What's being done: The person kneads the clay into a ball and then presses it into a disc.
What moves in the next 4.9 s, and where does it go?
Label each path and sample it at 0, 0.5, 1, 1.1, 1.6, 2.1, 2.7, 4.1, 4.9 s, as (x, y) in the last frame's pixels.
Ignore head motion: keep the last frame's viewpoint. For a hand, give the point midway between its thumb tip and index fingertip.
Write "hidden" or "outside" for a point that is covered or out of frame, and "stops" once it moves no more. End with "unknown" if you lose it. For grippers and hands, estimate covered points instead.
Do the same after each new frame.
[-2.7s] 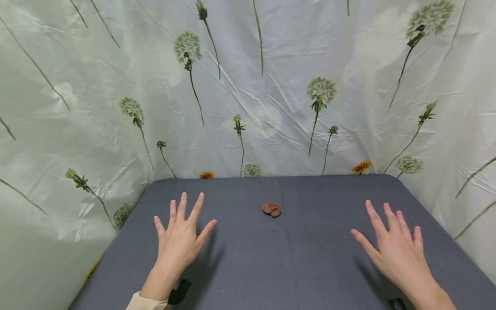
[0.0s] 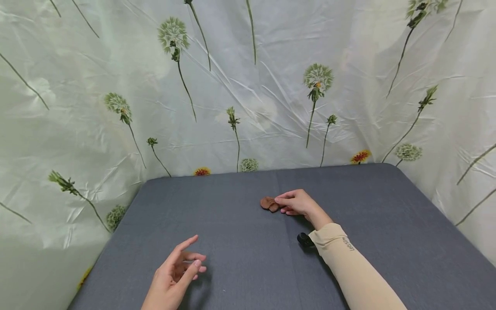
brown lump of clay: (270, 204) (272, 204) (288, 216) (293, 218) (296, 224) (277, 209) (258, 211) (284, 220) (282, 222)
left hand: (198, 249) (200, 248) (218, 237) (227, 233) (268, 194) (257, 173) (238, 168) (264, 180) (257, 176)
right hand: (273, 201) (275, 200) (292, 211) (296, 213) (298, 216) (276, 197) (258, 206) (281, 190) (279, 197)

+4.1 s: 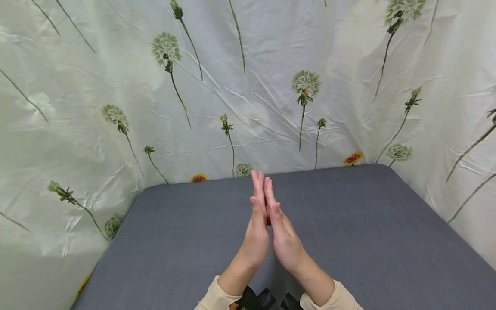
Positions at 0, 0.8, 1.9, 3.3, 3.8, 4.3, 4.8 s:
brown lump of clay: (268, 218) (265, 219) (266, 225) (271, 218) (256, 219) (276, 219) (251, 230)
left hand: (252, 181) (246, 178) (243, 178) (244, 183) (237, 176) (255, 187) (220, 174)
right hand: (269, 191) (265, 197) (266, 197) (276, 191) (260, 204) (279, 188) (251, 209)

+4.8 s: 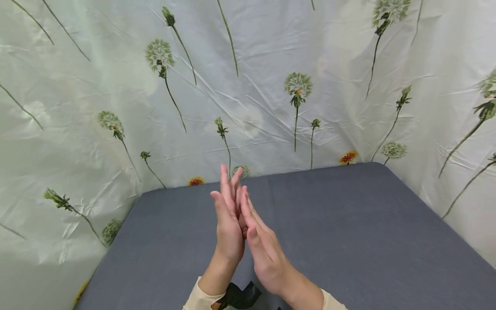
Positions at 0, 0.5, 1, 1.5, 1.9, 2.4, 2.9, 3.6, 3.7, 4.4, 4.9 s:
brown lump of clay: (244, 231) (278, 223) (240, 228) (275, 225) (258, 225) (267, 220) (256, 221) (280, 220) (278, 219) (247, 222) (269, 216)
left hand: (213, 176) (259, 188) (209, 175) (254, 189) (233, 184) (247, 185) (231, 181) (260, 192) (258, 193) (223, 175) (247, 187)
right hand: (244, 210) (275, 185) (246, 208) (276, 187) (261, 194) (271, 189) (262, 195) (283, 180) (282, 180) (251, 204) (275, 185)

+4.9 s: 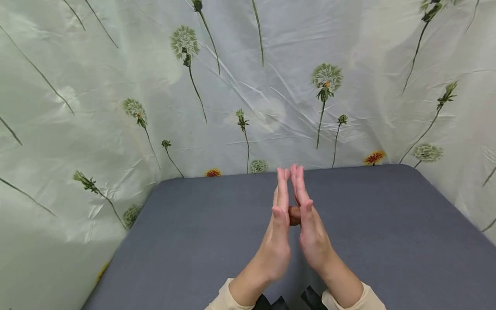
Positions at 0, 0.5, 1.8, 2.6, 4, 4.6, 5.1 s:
brown lump of clay: (295, 215) (268, 218) (287, 219) (259, 218) (275, 215) (282, 215) (274, 217)
left hand: (273, 183) (247, 173) (267, 179) (237, 167) (257, 173) (262, 176) (257, 174)
right hand: (302, 183) (274, 202) (291, 191) (264, 209) (279, 197) (287, 190) (278, 198)

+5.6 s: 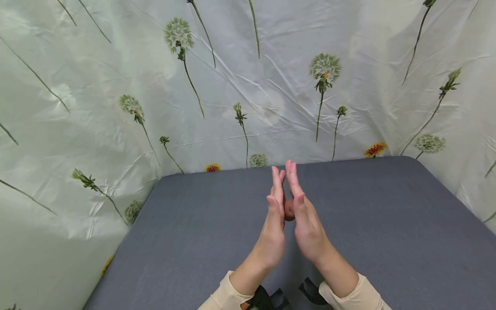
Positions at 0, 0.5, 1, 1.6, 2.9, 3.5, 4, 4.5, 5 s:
brown lump of clay: (289, 210) (261, 215) (293, 210) (254, 214) (273, 212) (278, 215) (255, 216) (283, 216) (263, 213)
left hand: (270, 179) (239, 165) (269, 177) (228, 164) (251, 170) (261, 179) (232, 164) (266, 179) (238, 169)
right hand: (295, 178) (264, 200) (296, 178) (261, 206) (273, 194) (284, 185) (260, 206) (287, 186) (268, 196)

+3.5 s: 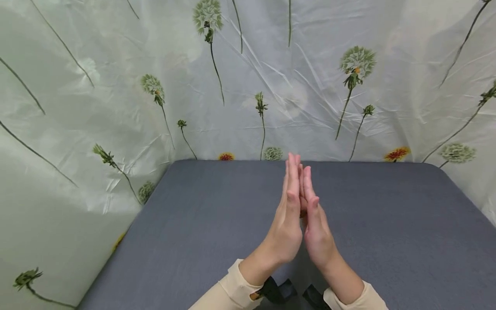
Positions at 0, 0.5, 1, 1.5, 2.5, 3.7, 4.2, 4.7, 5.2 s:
brown lump of clay: (304, 209) (278, 208) (307, 211) (287, 206) (304, 206) (295, 208) (296, 207) (314, 208) (285, 210)
left hand: (290, 170) (258, 153) (292, 171) (265, 158) (287, 166) (278, 162) (280, 162) (296, 171) (266, 155)
right hand: (311, 179) (284, 198) (315, 180) (293, 189) (311, 179) (302, 185) (302, 188) (321, 175) (289, 195)

